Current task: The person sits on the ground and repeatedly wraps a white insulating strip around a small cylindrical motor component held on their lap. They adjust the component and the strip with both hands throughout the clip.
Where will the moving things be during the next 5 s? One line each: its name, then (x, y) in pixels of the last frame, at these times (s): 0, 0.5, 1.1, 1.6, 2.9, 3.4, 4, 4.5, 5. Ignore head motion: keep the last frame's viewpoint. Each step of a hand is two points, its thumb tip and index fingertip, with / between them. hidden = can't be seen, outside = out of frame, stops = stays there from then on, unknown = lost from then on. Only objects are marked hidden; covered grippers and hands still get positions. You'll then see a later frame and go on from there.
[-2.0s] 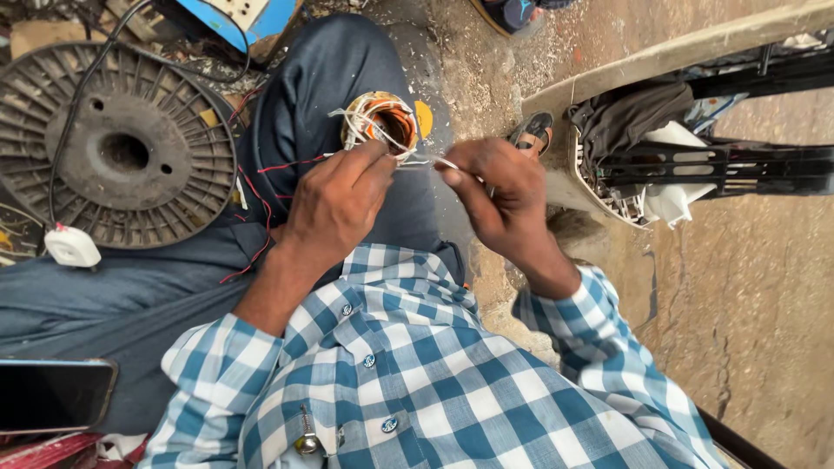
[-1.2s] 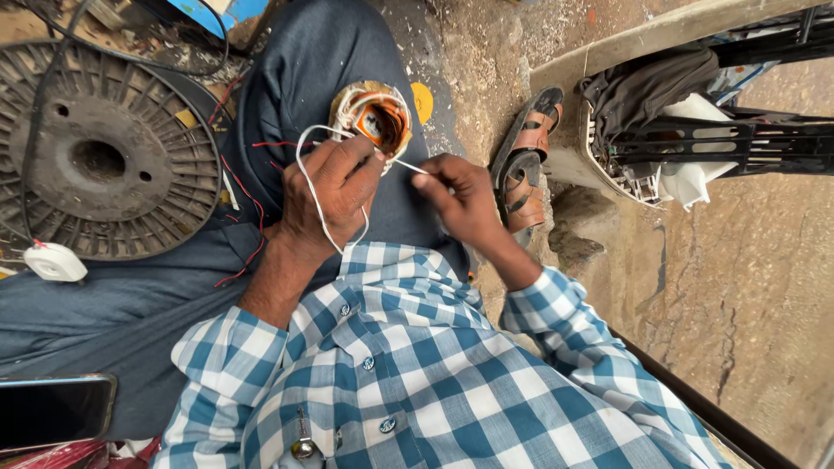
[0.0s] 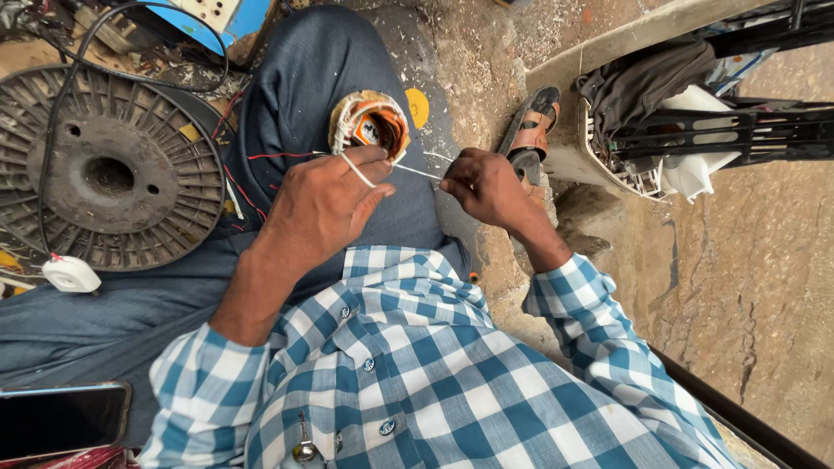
small motor stator with copper windings: (370, 128) (376, 130) (369, 129) (371, 134) (349, 126) (353, 124) (351, 125) (355, 146) (367, 148)
white insulating strip: (414, 171) (430, 174) (404, 167) (405, 185) (423, 125) (429, 108) (433, 124) (442, 162) (463, 178)
left hand: (388, 193)/(383, 171) (407, 190)/(391, 184) (378, 173)/(372, 165) (379, 186)/(371, 163) (335, 163)/(327, 134) (353, 145)/(346, 103) (389, 179)/(402, 131) (306, 187)/(292, 160) (350, 150)/(331, 122)
right hand: (436, 183)/(446, 180) (466, 182)/(476, 177) (405, 174)/(408, 168) (407, 152)/(407, 163) (376, 157)/(375, 165) (367, 163)/(382, 164) (372, 160)/(379, 161) (371, 186)/(385, 175) (376, 167)/(396, 146)

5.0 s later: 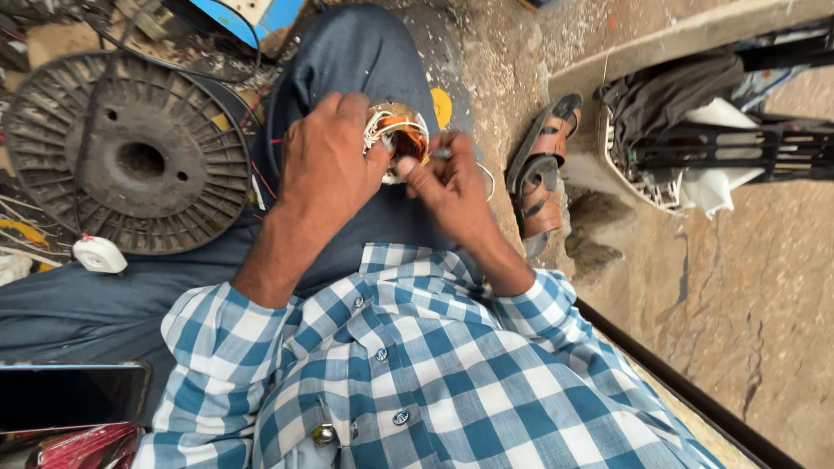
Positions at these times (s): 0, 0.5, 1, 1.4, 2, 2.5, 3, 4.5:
white insulating strip: (487, 176) (492, 167) (496, 159) (496, 171) (491, 168) (423, 179) (421, 243) (305, 188)
left hand: (377, 142)/(362, 113) (396, 159)/(384, 98) (392, 167)/(390, 158) (392, 189)/(379, 159) (386, 104)/(370, 55) (306, 191)/(287, 169) (382, 274)/(382, 238) (403, 196)/(413, 157)
right hand: (403, 160)/(422, 141) (424, 157)/(429, 135) (424, 138)/(420, 129) (419, 144)/(417, 127) (416, 132)/(420, 128) (433, 170)/(426, 160) (490, 274)/(486, 275) (416, 194)/(413, 195)

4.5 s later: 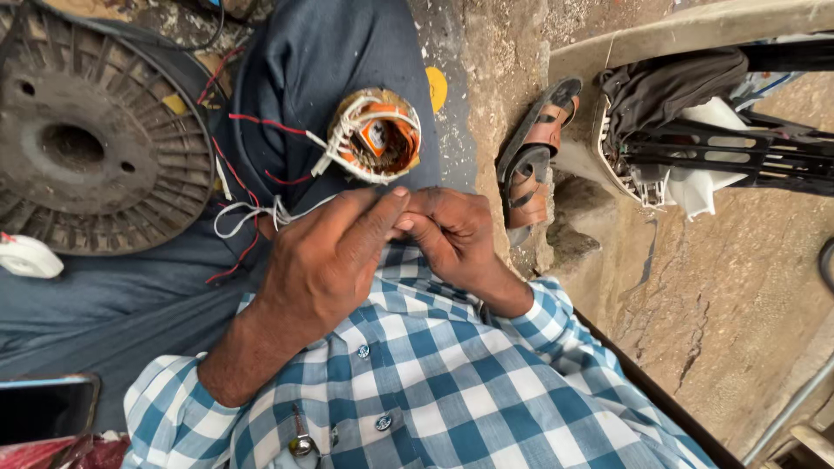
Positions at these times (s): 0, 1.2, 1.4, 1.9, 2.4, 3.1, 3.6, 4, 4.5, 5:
small motor stator with copper windings: (375, 134) (385, 119) (384, 122) (384, 127) (382, 130) (381, 129) (375, 117) (380, 147) (384, 187) (384, 187)
white insulating strip: (276, 214) (252, 148) (222, 126) (253, 160) (209, 104) (231, 132) (235, 191) (241, 228) (430, 221) (470, 213)
left hand: (386, 229)/(400, 190) (380, 190)/(372, 188) (363, 166)/(348, 165) (381, 199)/(370, 196) (339, 110)/(335, 100) (365, 126)/(354, 129) (390, 165)/(375, 157) (385, 175)/(376, 169) (362, 224)/(374, 191) (374, 273)/(415, 222)
right hand: (401, 220)/(397, 217) (408, 145)/(400, 136) (408, 148)/(400, 139) (411, 152)/(402, 147) (409, 156)/(400, 142) (409, 158)/(402, 153) (406, 175)/(397, 186) (393, 190)/(388, 198) (541, 194)/(524, 193) (556, 242)/(547, 244)

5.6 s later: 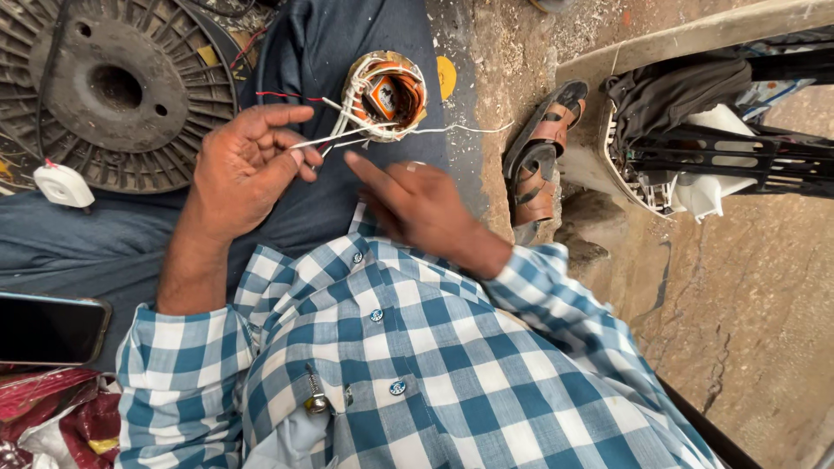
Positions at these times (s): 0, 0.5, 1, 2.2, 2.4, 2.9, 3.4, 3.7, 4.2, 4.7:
small motor stator with copper windings: (386, 95) (386, 95) (389, 93) (382, 90) (386, 91) (396, 90) (406, 77) (401, 69) (396, 66) (394, 63)
white insulating strip: (341, 135) (370, 172) (430, 119) (463, 144) (522, 157) (430, 152) (434, 157) (438, 95) (412, 102) (405, 100)
left hand: (301, 148)/(310, 110) (344, 218)/(360, 174) (392, 155)/(390, 134) (396, 140)/(387, 122) (401, 141)/(391, 119) (383, 144)/(387, 129) (401, 139)/(410, 89) (405, 126)/(403, 69) (400, 120)/(399, 81) (407, 113)/(396, 98)
right hand: (369, 198)/(356, 153) (392, 232)/(381, 195) (438, 145)/(437, 134) (507, 171)/(517, 133) (415, 152)/(429, 126) (466, 108)/(460, 123) (423, 121)/(436, 122) (422, 106)/(441, 58) (425, 108)/(409, 83) (411, 109)/(403, 83)

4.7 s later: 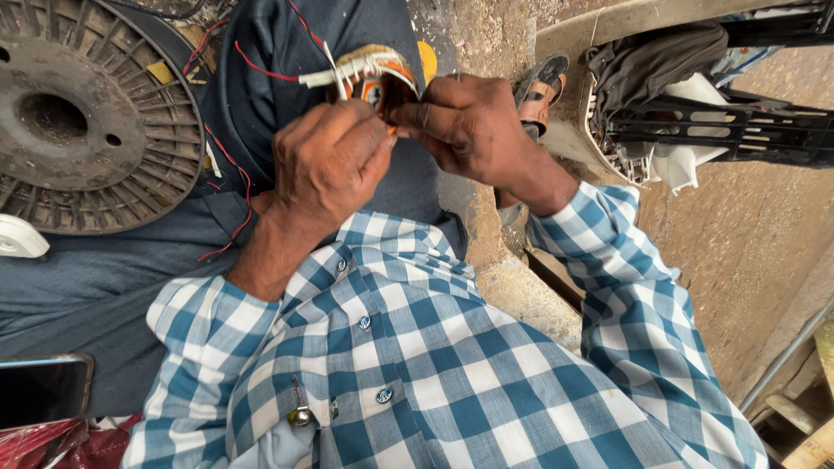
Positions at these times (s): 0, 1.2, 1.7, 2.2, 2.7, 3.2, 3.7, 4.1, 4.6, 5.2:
small motor stator with copper windings: (377, 87) (378, 104) (378, 104) (378, 104) (378, 104) (378, 104) (378, 95) (377, 94) (378, 94) (378, 66)
white insulating strip: (392, 129) (366, 261) (343, 231) (332, 203) (282, 173) (284, 159) (363, 118) (313, 80) (248, 29) (226, 118)
left hand: (394, 139)/(383, 127) (318, 271)/(330, 257) (305, 234)/(297, 217) (306, 223)/(300, 212) (394, 207)/(404, 175) (384, 196)/(384, 186) (343, 112)/(348, 89) (352, 83)/(357, 63) (347, 85)/(355, 57) (371, 98)/(357, 103)
right hand: (398, 137)/(389, 112) (434, 285)/(437, 268) (442, 241)/(446, 238) (438, 181)/(446, 178) (402, 196)/(408, 198) (391, 194)/(400, 190) (386, 164)/(384, 161) (393, 144)/(388, 144) (393, 143)/(390, 143) (395, 152)/(386, 159)

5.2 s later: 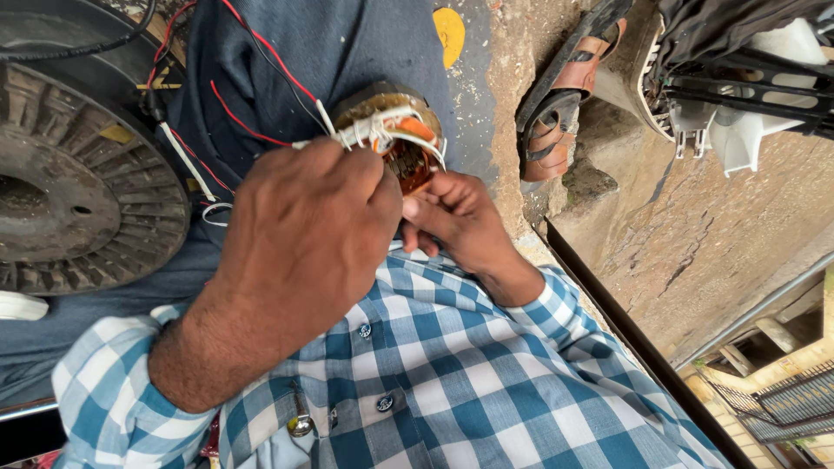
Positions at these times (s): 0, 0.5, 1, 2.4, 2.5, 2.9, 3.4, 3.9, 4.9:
small motor stator with copper windings: (390, 137) (398, 182) (402, 243) (396, 213) (399, 211) (399, 209) (395, 199) (400, 209) (403, 197)
white insulating strip: (218, 212) (399, 209) (379, 236) (342, 191) (346, 186) (430, 250) (457, 189) (515, 247) (426, 262)
left hand: (382, 202)/(366, 199) (377, 211)/(367, 204) (342, 330)/(341, 274) (388, 243)/(389, 240) (389, 241)/(396, 240) (383, 238)/(398, 239) (385, 230)/(396, 226) (390, 241)/(396, 237) (390, 253)/(390, 230)
right hand: (409, 204)/(399, 207) (409, 220)/(404, 220) (431, 252)/(432, 241) (395, 212)/(402, 208) (388, 202)/(388, 193) (412, 252)/(432, 241) (510, 242)/(508, 237) (410, 225)/(418, 209) (432, 235)/(430, 229)

